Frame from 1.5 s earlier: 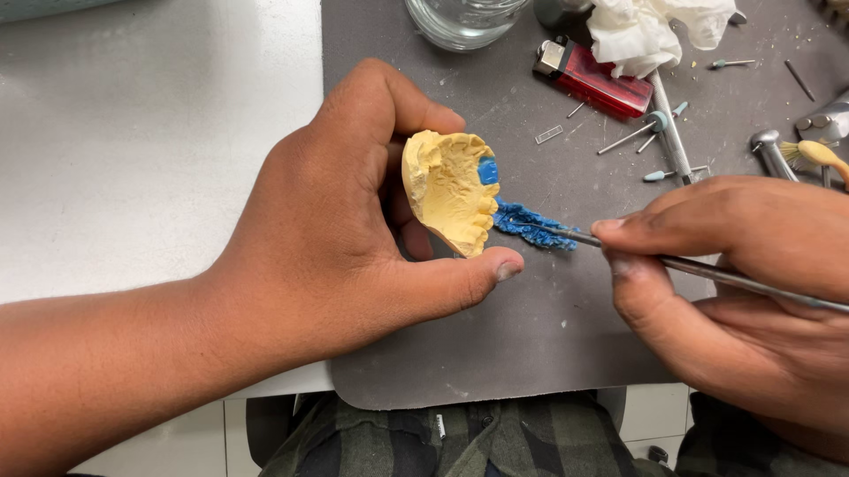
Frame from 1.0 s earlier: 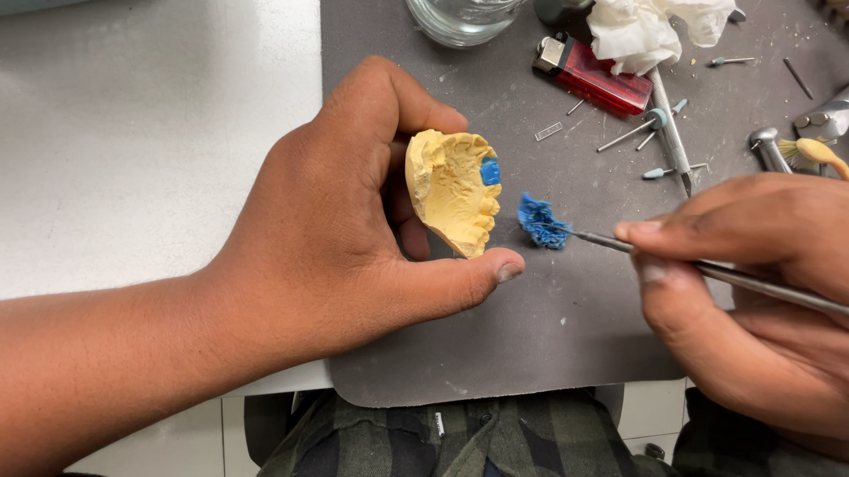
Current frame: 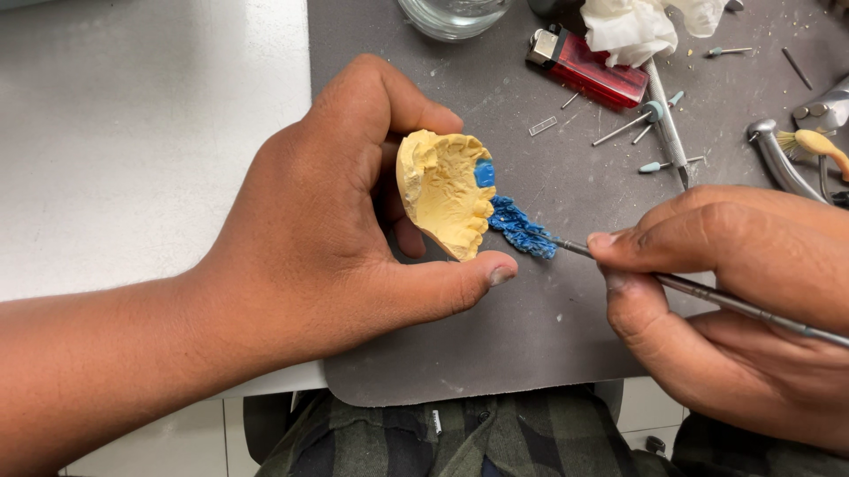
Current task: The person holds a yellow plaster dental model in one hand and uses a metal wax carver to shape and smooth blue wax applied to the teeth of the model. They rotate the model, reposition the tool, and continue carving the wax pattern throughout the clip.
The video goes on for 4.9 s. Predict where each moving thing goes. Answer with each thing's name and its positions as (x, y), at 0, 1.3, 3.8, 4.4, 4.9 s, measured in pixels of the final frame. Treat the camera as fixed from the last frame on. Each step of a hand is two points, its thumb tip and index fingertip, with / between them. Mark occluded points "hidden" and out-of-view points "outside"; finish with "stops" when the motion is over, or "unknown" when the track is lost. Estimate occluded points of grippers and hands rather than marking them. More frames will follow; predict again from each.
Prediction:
yellow plaster dental model: (444, 191) (485, 284) (504, 196) (501, 185) (456, 163)
double-ended metal wax carver: (736, 306) (778, 266) hidden hidden (813, 136)
left hand: (503, 272)/(442, 136) (486, 355)/(502, 232) (521, 289)/(550, 135) (518, 282)/(538, 115) (496, 263)/(473, 101)
right hand: (615, 273)/(615, 245) (625, 257)/(619, 236) unknown

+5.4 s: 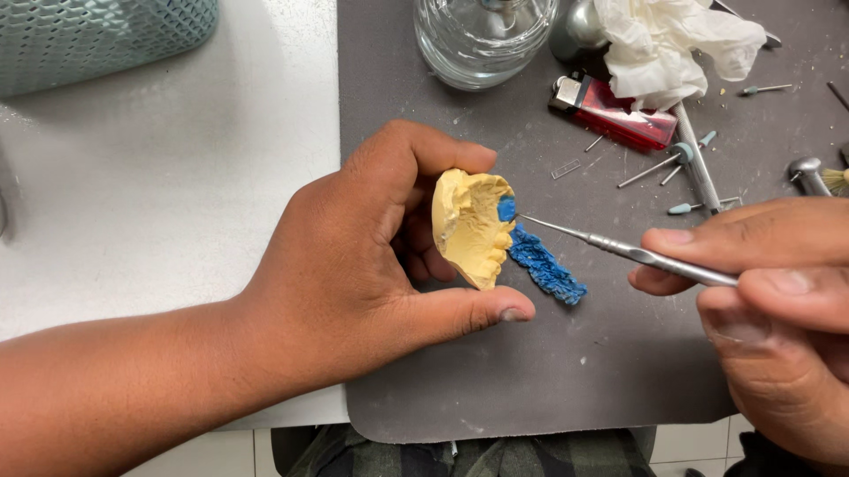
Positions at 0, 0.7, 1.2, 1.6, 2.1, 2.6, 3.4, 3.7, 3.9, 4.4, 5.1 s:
yellow plaster dental model: (472, 227) (475, 232) (476, 233) (476, 234) (476, 234) (488, 235) (500, 279) (501, 277) (503, 279) (502, 263) (478, 226)
double-ended metal wax carver: (723, 278) (697, 290) (695, 293) (693, 295) (697, 303) (767, 262) (771, 264) (812, 152) (846, 61) (774, 80) outside
left hand: (520, 317)/(478, 168) (524, 325)/(486, 175) (523, 326)/(486, 177) (522, 326)/(488, 177) (524, 325)/(490, 176) (523, 341)/(496, 174) (515, 375)/(512, 225) (522, 371)/(513, 220) (521, 376)/(514, 222) (524, 362)/(518, 199) (523, 324)/(498, 171)
right hand: (723, 307)/(735, 255) (689, 308)/(708, 268) (683, 319)/(708, 275) (682, 316)/(713, 275) (706, 310)/(729, 271) (647, 224)/(624, 234) (706, 258)/(718, 235) (767, 107)/(792, 76) (761, 68)/(785, 37) (778, 49)/(801, 19) (820, 147)/(824, 112)

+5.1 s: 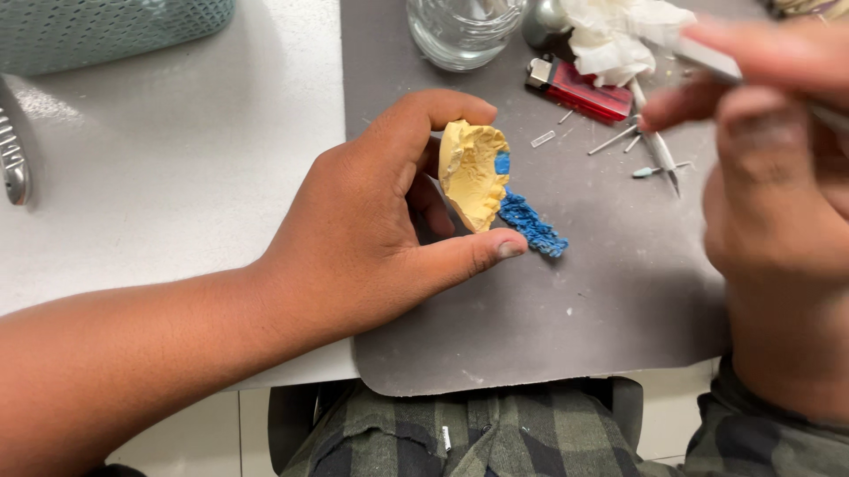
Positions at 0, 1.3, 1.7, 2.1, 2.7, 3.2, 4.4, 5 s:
yellow plaster dental model: (472, 172) (466, 177) (466, 177) (467, 177) (483, 162) (557, 373) outside (272, 315)
double-ended metal wax carver: (756, 82) (644, 225) (641, 230) (643, 232) (641, 180) (556, 197) stops
metal scalpel knife: (653, 129) (653, 129) (653, 129) (653, 129) (653, 129) (653, 129) (634, 120) (733, 84)
left hand: (516, 256)/(488, 124) (518, 252)/(470, 132) (518, 250)/(471, 132) (518, 251)/(472, 128) (498, 248)/(525, 86) (531, 433)/(666, 341) outside (370, 357)/(254, 236)
right hand: (744, 99)/(745, 73) (640, 255)/(646, 206) (644, 258)/(653, 211) (647, 257)/(657, 213) (628, 188)/(589, 174) (651, 131)/(626, 101) (626, 117)/(660, 94) (708, 100)/(721, 94)

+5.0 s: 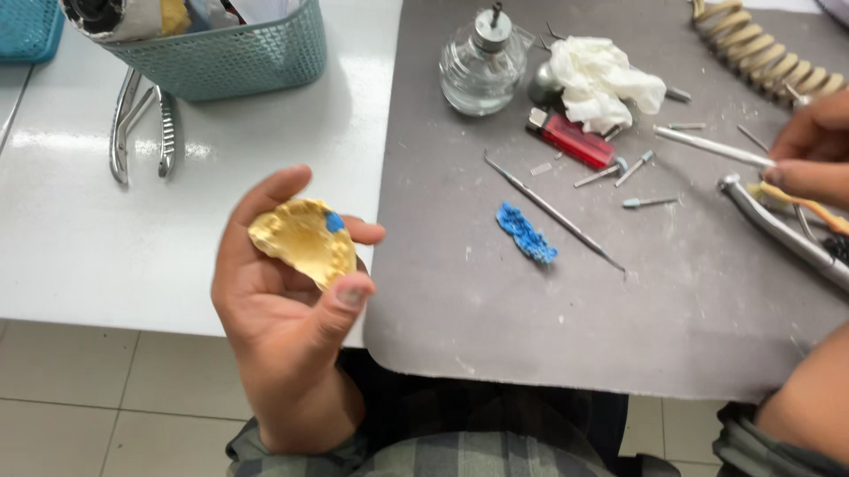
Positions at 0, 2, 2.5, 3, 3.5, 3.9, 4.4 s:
yellow plaster dental model: (305, 241) (449, 432) (457, 315) (444, 302) (454, 307) (465, 335) (427, 338)
metal scalpel knife: (743, 155) outside (669, 324) (639, 249) (657, 253) (728, 324) (640, 381)
left hand: (367, 279)/(305, 194) outside/(462, 415) (508, 355)/(485, 295) (492, 331)/(481, 273) (497, 327)/(481, 280) (510, 346)/(486, 305) (476, 357)/(449, 306)
right hand: (723, 171)/(737, 166) outside (680, 401)/(667, 332) (584, 279)/(583, 248) (606, 276)/(614, 253) (650, 342)/(682, 322) (534, 398)/(572, 358)

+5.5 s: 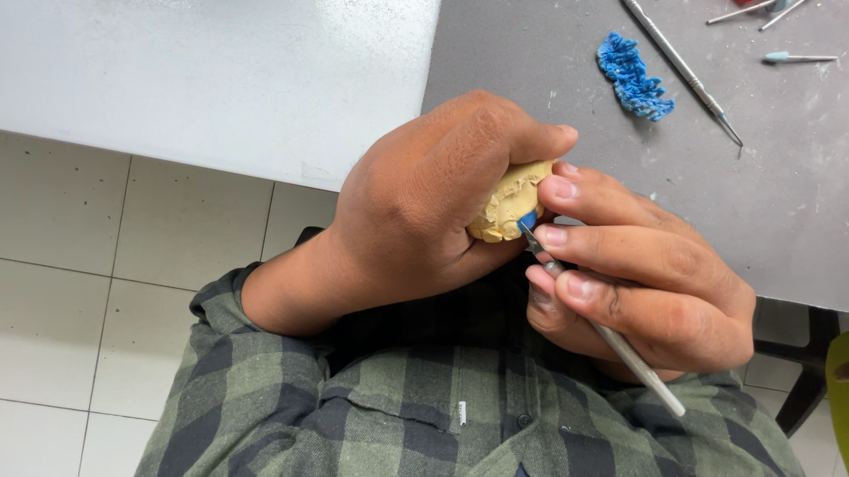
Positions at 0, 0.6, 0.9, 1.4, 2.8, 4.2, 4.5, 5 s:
metal scalpel knife: (600, 322) (600, 324) (599, 323) (597, 321) (608, 328) (605, 329) (613, 328) (615, 332)
left hand: (559, 220)/(553, 144) (561, 219)/(548, 147) (560, 219)/(546, 148) (561, 221)/(545, 145) (580, 221)/(550, 150) stops
right hand: (515, 281)/(574, 275) (515, 280)/(572, 279) (516, 281)/(572, 279) (513, 280)/(567, 277) (524, 282)/(586, 283) (513, 288)/(569, 280) (532, 290)/(590, 285) (527, 289)/(581, 286)

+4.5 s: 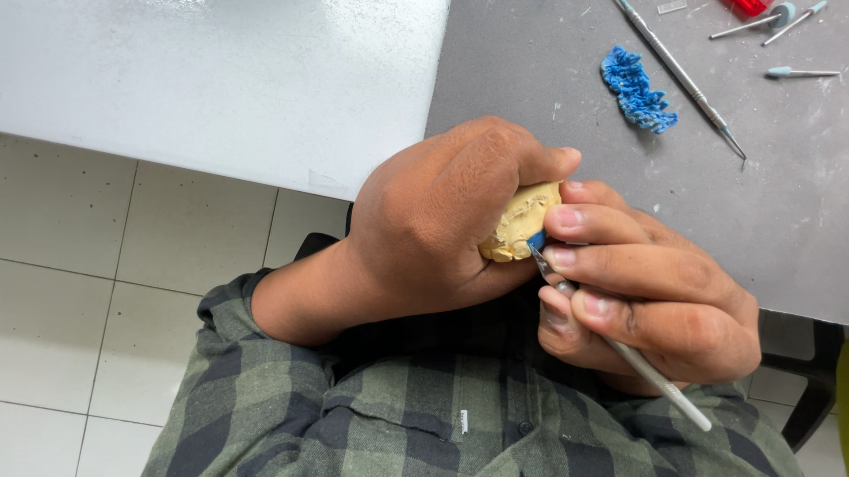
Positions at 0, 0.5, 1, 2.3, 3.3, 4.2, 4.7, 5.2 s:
metal scalpel knife: (617, 341) (619, 345) (620, 345) (610, 340) (613, 342) (613, 343) (615, 343) (659, 343)
left hand: (585, 235)/(553, 165) (584, 238)/(556, 164) (586, 241)/(558, 164) (576, 228)/(556, 164) (574, 234)/(555, 169) (575, 235)/(558, 167) (575, 242)/(558, 170) (580, 236)/(571, 167)
right hand: (536, 301)/(594, 297) (531, 300)/(585, 298) (532, 301)/(584, 299) (525, 292)/(587, 295) (535, 295)/(589, 293) (532, 296)/(586, 295) (542, 307)/(589, 294) (594, 309)/(639, 285)

